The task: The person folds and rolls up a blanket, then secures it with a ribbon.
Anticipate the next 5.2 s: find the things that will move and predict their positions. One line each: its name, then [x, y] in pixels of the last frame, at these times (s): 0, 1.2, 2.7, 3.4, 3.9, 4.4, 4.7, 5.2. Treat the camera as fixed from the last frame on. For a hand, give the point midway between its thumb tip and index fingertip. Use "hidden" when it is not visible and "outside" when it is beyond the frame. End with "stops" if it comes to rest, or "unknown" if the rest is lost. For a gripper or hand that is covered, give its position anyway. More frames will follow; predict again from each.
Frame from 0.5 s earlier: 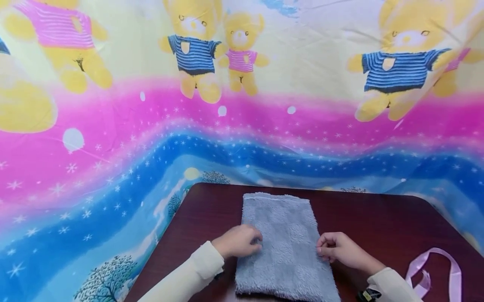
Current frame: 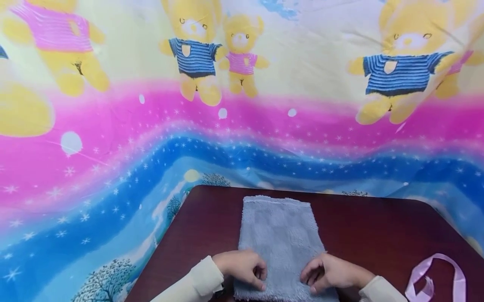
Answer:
left hand: [265, 287] [243, 284] [244, 260] [246, 262] [245, 254] [244, 257] [245, 261] [241, 268]
right hand: [310, 285] [325, 297] [327, 258] [325, 273] [328, 264] [331, 266] [334, 269] [331, 277]

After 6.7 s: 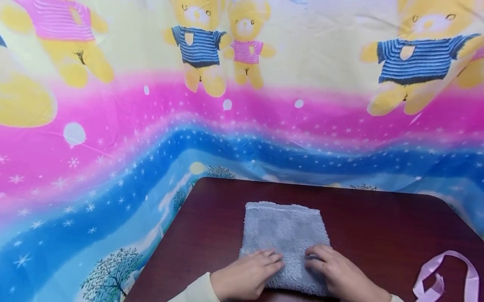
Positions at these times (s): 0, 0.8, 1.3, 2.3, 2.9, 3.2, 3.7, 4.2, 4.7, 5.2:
gray fluffy blanket: [287, 247] [287, 248] [287, 247] [289, 249] [291, 259] [290, 259] stops
left hand: [276, 268] [275, 278] [264, 273] [253, 268] [257, 257] [256, 255] [256, 250] [267, 252] [285, 268] [275, 275]
right hand: [314, 266] [315, 279] [320, 275] [328, 268] [327, 259] [324, 257] [325, 257] [304, 264] [298, 268] [303, 276]

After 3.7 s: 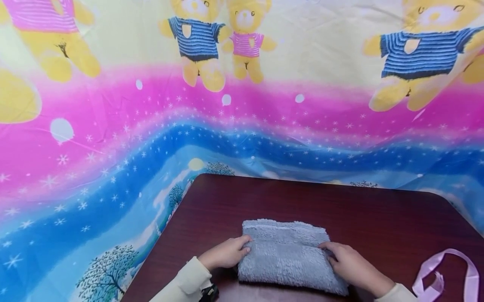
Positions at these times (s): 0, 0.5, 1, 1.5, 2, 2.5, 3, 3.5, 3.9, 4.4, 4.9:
left hand: [255, 248] [267, 250] [284, 266] [274, 273] [260, 269] [257, 267] [253, 265] [255, 263] [253, 259] [247, 248] [249, 231]
right hand: [325, 255] [304, 262] [297, 266] [302, 274] [314, 274] [322, 275] [327, 273] [329, 268] [328, 264] [324, 244] [320, 227]

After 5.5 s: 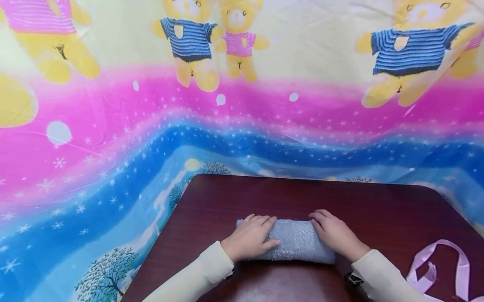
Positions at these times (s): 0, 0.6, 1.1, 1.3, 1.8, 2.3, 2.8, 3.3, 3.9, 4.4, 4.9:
gray fluffy blanket: [286, 240] [283, 244] [282, 247] [283, 249] [282, 244] [285, 243] [284, 244] [284, 245] [282, 249] [283, 250] [287, 248]
left hand: [279, 229] [283, 243] [279, 249] [278, 251] [275, 231] [254, 221] [252, 230] [251, 236] [256, 250] [262, 263] [268, 273]
right hand: [311, 219] [286, 239] [288, 249] [289, 251] [295, 233] [322, 226] [324, 229] [320, 227] [309, 218] [302, 213] [295, 210]

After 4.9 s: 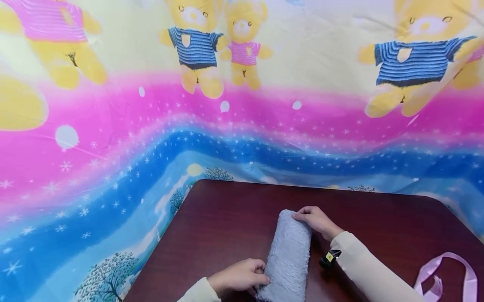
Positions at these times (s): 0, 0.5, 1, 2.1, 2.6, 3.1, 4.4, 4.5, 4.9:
pink satin ribbon: [454, 258] [454, 258] [454, 258] [454, 258] [454, 258] hidden [351, 255] stops
left hand: [270, 282] [274, 290] [275, 289] [283, 241] [286, 241] [285, 240] [308, 228] [310, 227] [317, 235]
right hand: [297, 217] [291, 215] [292, 213] [372, 229] unknown

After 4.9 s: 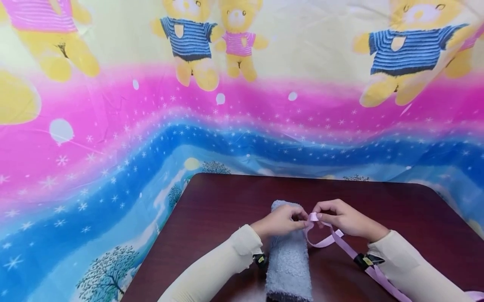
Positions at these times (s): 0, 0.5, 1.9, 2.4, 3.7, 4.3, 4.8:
pink satin ribbon: [343, 243] [341, 243] [309, 193] [299, 196] [308, 206] [308, 209] [309, 211]
left hand: [313, 224] [303, 212] [229, 169] [202, 166] [204, 187] [226, 193] [255, 213]
right hand: [319, 219] [320, 214] [343, 196] [368, 195] [356, 201] unknown

